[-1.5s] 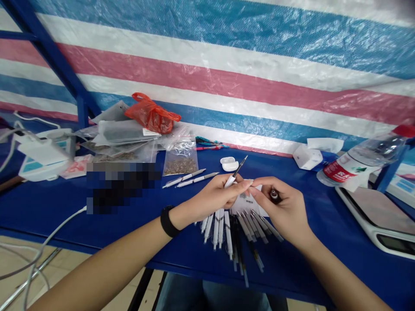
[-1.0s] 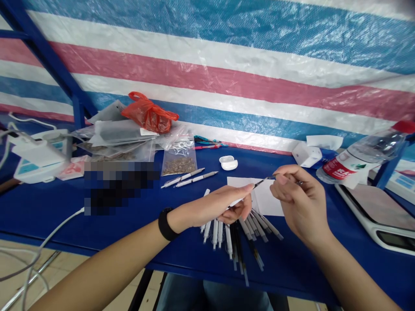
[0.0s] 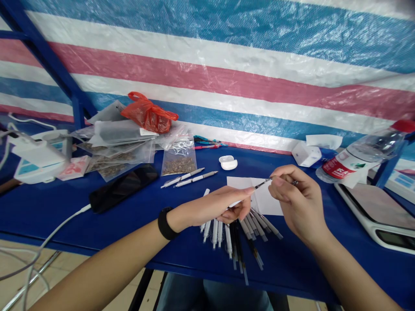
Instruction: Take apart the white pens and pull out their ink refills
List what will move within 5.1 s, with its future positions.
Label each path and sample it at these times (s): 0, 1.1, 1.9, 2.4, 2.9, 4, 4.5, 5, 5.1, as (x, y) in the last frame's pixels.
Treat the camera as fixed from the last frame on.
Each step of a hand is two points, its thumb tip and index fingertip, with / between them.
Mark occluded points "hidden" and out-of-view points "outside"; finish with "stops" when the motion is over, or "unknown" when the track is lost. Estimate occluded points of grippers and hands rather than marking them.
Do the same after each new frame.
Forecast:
white pen: (235, 203) (235, 205) (236, 202) (241, 199) (242, 199) (240, 195) (238, 193) stops
grey pen grip with metal tip: hidden (280, 185) (265, 188) (281, 177) (283, 177) (257, 192) (253, 188) (252, 185) (253, 189)
left hand: (257, 190)/(239, 220) (257, 191)/(239, 221) (257, 188)/(239, 218) (259, 192)/(240, 221) (259, 192)/(240, 220) (259, 201)/(237, 217) (255, 196)/(234, 208) (252, 193)/(228, 201) (254, 197)/(229, 204)
right hand: (271, 178)/(272, 181) (262, 181)/(262, 188) (265, 169)/(252, 177) (289, 163)/(276, 163) (291, 162)/(281, 167) (248, 190)/(260, 197) (258, 182)/(257, 186) (256, 185)/(255, 184) (255, 184)/(261, 194)

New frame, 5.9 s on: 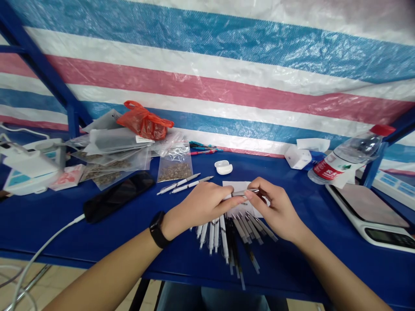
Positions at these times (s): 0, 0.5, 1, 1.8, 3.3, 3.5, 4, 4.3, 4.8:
white pen: (230, 195) (231, 198) (233, 198) (230, 191) (200, 179) (199, 179) (196, 195) hidden hidden
grey pen grip with metal tip: (243, 193) (244, 194) (245, 195) (242, 189) (206, 175) (205, 176) (206, 176) hidden hidden
grey pen grip with metal tip: hidden hidden hidden hidden (260, 222) (270, 213) (307, 228) (270, 300) hidden
left hand: (245, 200)/(220, 206) (242, 199)/(229, 206) (245, 201)/(230, 206) (224, 192)/(222, 193) (202, 193)/(197, 199) (201, 197)/(196, 201) (204, 191)/(200, 194) (211, 187)/(210, 188) (211, 187)/(208, 187)
right hand: (245, 191)/(256, 204) (248, 189)/(256, 204) (250, 186)/(256, 203) (250, 186)/(251, 203) (265, 223)/(266, 221) (275, 215)/(280, 212) (300, 214)/(314, 222) (250, 279)/(266, 300) (254, 280)/(252, 288)

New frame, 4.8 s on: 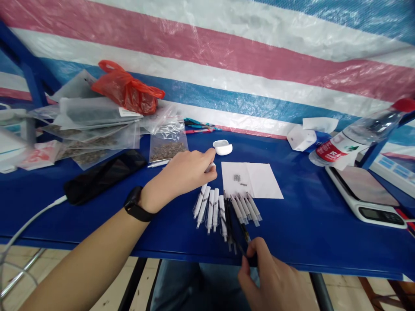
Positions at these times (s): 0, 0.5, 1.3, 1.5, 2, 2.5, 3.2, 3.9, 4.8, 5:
white pen: (197, 203) (207, 194) (222, 205) (219, 193) (227, 173) (224, 166) (222, 166) (227, 179) (235, 195) (234, 192)
grey pen grip with metal tip: hidden hidden hidden (269, 193) (274, 189) hidden hidden hidden (295, 200) (291, 200)
black ink refill: (239, 238) (253, 203) (235, 202) (245, 173) (251, 163) (246, 157) (232, 146) (245, 157) (267, 179) (266, 177)
left hand: (209, 167)/(206, 167) (231, 171)/(225, 173) (247, 187)/(240, 190) (240, 175)/(234, 178) (237, 173)/(234, 174) (234, 166)/(232, 167) (229, 144)/(230, 171) (247, 160)/(223, 189) (264, 185)/(224, 203) (264, 184)/(223, 202)
right hand: (252, 256)/(250, 263) (257, 235)/(258, 244) (245, 163)/(244, 181) (258, 148)/(255, 164) (269, 150)/(264, 161) (264, 148)/(253, 166) (244, 182)/(244, 185) (248, 187)/(244, 186) (283, 170)/(281, 173) (280, 172)/(276, 176)

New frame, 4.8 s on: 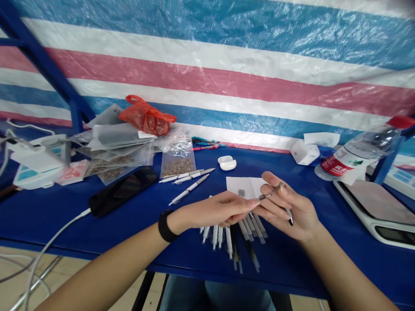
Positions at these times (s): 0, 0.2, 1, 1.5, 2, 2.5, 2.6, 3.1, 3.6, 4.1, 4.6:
white pen: (237, 210) (236, 207) (237, 207) (236, 207) (237, 205) (235, 204) (234, 203) (230, 208) (228, 198) (229, 198) (227, 191)
grey pen grip with metal tip: (289, 216) (286, 216) (284, 217) (285, 214) (281, 215) (272, 216) (273, 216) (281, 206) (280, 201) (259, 211) (241, 220)
black ink refill: (267, 195) (265, 193) (264, 192) (264, 191) (262, 190) (253, 188) (252, 191) (246, 208) (249, 198) (250, 198) (243, 186)
left hand: (262, 201)/(227, 217) (262, 200)/(227, 216) (262, 199)/(228, 216) (262, 198)/(227, 216) (262, 197)/(228, 216) (255, 187)/(227, 212) (253, 185)/(225, 210) (262, 215)/(223, 213) (257, 200)/(220, 206) (258, 201)/(223, 207) (248, 186)/(230, 210)
right hand: (276, 188)/(277, 190) (274, 190)/(273, 192) (270, 188)/(270, 191) (271, 183)/(270, 187) (265, 188)/(263, 190) (248, 191)/(248, 198) (246, 187)/(248, 196) (267, 166)/(285, 193) (270, 154)/(276, 181) (241, 179)/(250, 189) (234, 186)/(233, 186)

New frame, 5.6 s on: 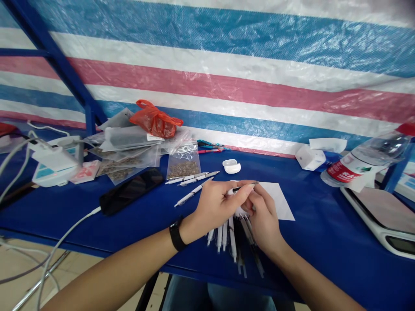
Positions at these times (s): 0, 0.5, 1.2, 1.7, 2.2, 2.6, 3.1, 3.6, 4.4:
white pen: (228, 193) (229, 193) (230, 193) (233, 197) (234, 202) (234, 201) (245, 203) (243, 202) (233, 187)
grey pen grip with metal tip: hidden hidden hidden (274, 204) (281, 198) (282, 198) (270, 197) (261, 200) (249, 181)
black ink refill: (244, 186) (247, 188) (247, 190) (250, 195) (253, 200) (253, 199) hidden hidden hidden
left hand: (252, 185)/(233, 206) (253, 187)/(223, 202) (254, 189)/(224, 202) (257, 195)/(225, 205) (262, 203)/(228, 210) (260, 201)/(227, 209) (254, 202)/(243, 215) (246, 206)/(247, 211) (242, 187)/(236, 196)
right hand: (246, 185)/(244, 198) (240, 185)/(249, 203) (254, 177)/(266, 202) (278, 167)/(279, 201) (310, 164)/(288, 197) (317, 169)/(293, 198) (278, 169)/(257, 190) (261, 179)/(234, 176) (254, 183)/(246, 181)

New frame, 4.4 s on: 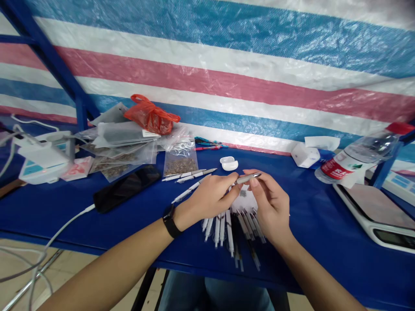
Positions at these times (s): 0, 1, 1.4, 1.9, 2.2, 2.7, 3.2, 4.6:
white pen: (231, 184) (231, 185) (232, 187) (232, 188) (233, 192) stops
grey pen grip with metal tip: (247, 178) (246, 182) (247, 182) (246, 185) (249, 189) (252, 189) (251, 189) (252, 192)
left hand: (240, 184)/(234, 192) (235, 187)/(229, 194) (237, 188)/(230, 195) (235, 190)/(232, 197) stops
right hand: (252, 179)/(243, 178) (249, 179)/(249, 188) (257, 175)/(255, 190) (253, 176)/(252, 188) (250, 177)/(262, 200) (245, 178)/(257, 199) (246, 179)/(256, 198) (246, 178)/(254, 202)

